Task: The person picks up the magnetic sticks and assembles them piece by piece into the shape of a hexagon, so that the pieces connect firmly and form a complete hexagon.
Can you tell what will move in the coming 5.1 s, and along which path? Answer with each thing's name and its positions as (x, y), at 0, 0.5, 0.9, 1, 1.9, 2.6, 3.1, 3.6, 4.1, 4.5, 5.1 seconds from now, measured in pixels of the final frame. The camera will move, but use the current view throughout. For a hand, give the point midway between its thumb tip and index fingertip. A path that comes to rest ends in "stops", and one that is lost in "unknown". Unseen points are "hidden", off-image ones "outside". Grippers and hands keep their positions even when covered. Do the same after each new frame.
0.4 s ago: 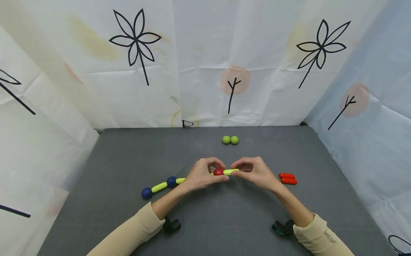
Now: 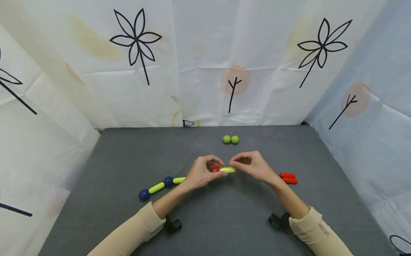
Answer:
magnetic chain of blue and red balls with yellow sticks: (179, 181) (180, 181) (180, 181) (180, 181) (177, 179) (176, 179) (176, 179) (162, 180) (176, 179) (176, 181) (185, 192)
green magnetic ball: (227, 139) (227, 139) (227, 140) (227, 140) (236, 149) (234, 167) (235, 171) (234, 175) (234, 174) (234, 173) (236, 171)
left hand: (225, 171) (225, 174) (225, 174) (225, 174) (222, 167) (223, 169) (223, 171) (208, 171) (174, 175) (159, 185) (175, 202)
right hand: (230, 164) (231, 138) (227, 139) (226, 139) (236, 150) (234, 169) (235, 174) (235, 177) (234, 177) (234, 175) (236, 173)

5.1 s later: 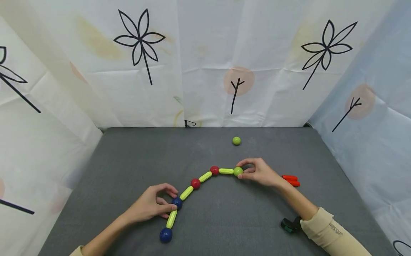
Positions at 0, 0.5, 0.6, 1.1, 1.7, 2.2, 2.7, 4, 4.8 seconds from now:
magnetic chain of blue and red balls with yellow sticks: (187, 193) (196, 201) (196, 202) (196, 192) (198, 186) stops
yellow magnetic stick: (226, 171) (226, 170) (226, 170) (226, 168) (226, 165) (226, 165) (226, 165) (224, 161) (223, 161)
green magnetic ball: (238, 172) (237, 171) (237, 171) (238, 171) (237, 170) (237, 169) (236, 170) (234, 162) (234, 162)
left hand: (176, 203) (192, 228) (194, 233) (203, 221) (211, 210) (218, 211) (221, 210) (231, 163) (231, 163)
right hand: (237, 174) (237, 173) (237, 173) (237, 172) (236, 171) (237, 171) (236, 172) (237, 162) (274, 165)

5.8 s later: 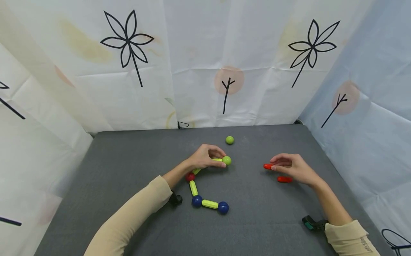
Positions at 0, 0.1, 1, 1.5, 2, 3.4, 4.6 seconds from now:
green magnetic ball: (230, 140) (230, 140) (230, 140) (230, 140) (230, 140) (241, 147) (243, 169)
red magnetic stick: (271, 166) (264, 165) (236, 163) (234, 164) stops
right hand: (271, 166) (265, 165) (237, 162) (235, 163) (238, 152) (239, 148) (242, 170)

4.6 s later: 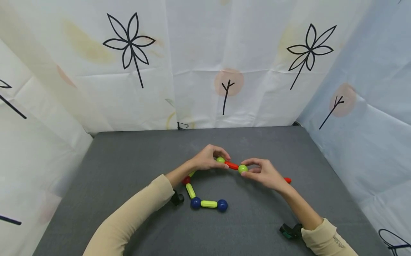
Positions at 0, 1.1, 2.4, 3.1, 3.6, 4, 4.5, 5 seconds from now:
magnetic chain of blue and red balls with yellow sticks: (190, 191) (192, 193) (190, 191) (190, 192) (190, 192) (190, 191) (189, 192) (185, 177)
green magnetic ball: (220, 161) hidden hidden hidden hidden hidden hidden (214, 167)
green magnetic ball: (243, 169) (242, 174) (240, 175) (240, 175) (239, 175) (240, 176) (235, 179) (234, 179)
red magnetic stick: (232, 165) (232, 170) (232, 172) (232, 172) (232, 170) (232, 171) (228, 173) (223, 172)
red magnetic stick: (287, 180) (287, 180) (278, 177) (250, 184) (248, 184) (247, 187) (243, 189) (241, 190)
left hand: (228, 165) (240, 175) (237, 176) (238, 176) (238, 175) (237, 175) (229, 177) (216, 198)
right hand: (241, 171) (245, 175) (276, 179) (249, 187) (246, 181) (244, 179) (240, 181) (235, 179)

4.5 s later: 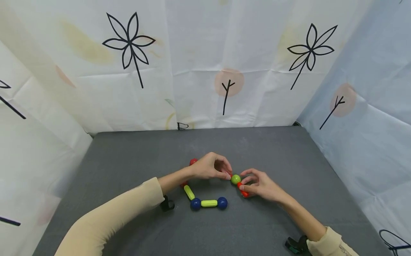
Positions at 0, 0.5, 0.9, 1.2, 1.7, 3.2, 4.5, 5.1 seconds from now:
magnetic chain of blue and red balls with yellow sticks: (189, 192) (185, 178) (179, 186) (178, 187) (180, 176) (188, 196) (192, 186) (193, 184)
yellow magnetic stick: hidden (203, 166) (197, 165) (194, 165) (193, 164) (199, 161) (208, 157) (209, 156)
green magnetic ball: hidden (214, 167) (208, 165) (205, 163) (204, 163) (208, 158) (218, 157) (219, 155)
green magnetic ball: (236, 179) (234, 179) (227, 177) (222, 178) (220, 178) (222, 174) (231, 174) (232, 173)
red magnetic stick: (229, 174) (224, 173) (217, 170) (213, 171) (212, 170) (215, 166) (224, 164) (225, 163)
red magnetic stick: (243, 190) (241, 191) (233, 189) (227, 190) (222, 192) (222, 187) (228, 184) (228, 183)
left hand: (229, 177) (216, 199) (217, 206) (217, 205) (210, 195) (189, 171) (192, 166) (189, 168)
right hand: (240, 182) (235, 180) (226, 177) (220, 177) (217, 180) (217, 169) (222, 163) (223, 162)

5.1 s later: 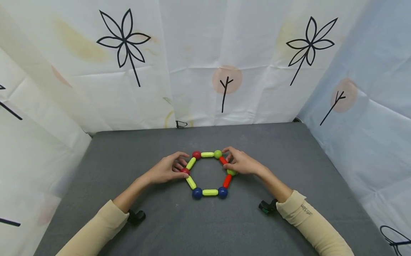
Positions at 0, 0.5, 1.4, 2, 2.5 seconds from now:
magnetic chain of blue and red balls with yellow sticks: (191, 183) (196, 177) (200, 175) stops
yellow magnetic stick: (207, 154) (211, 151) (214, 148) stops
green magnetic ball: (218, 154) (221, 150) (224, 148) stops
green magnetic ball: (231, 171) (234, 165) (238, 163) stops
red magnetic stick: (223, 161) (227, 157) (230, 155) stops
red magnetic stick: (227, 181) (230, 175) (235, 173) stops
left hand: (188, 167) (191, 164) (195, 164) stops
right hand: (222, 160) (226, 155) (231, 154) stops

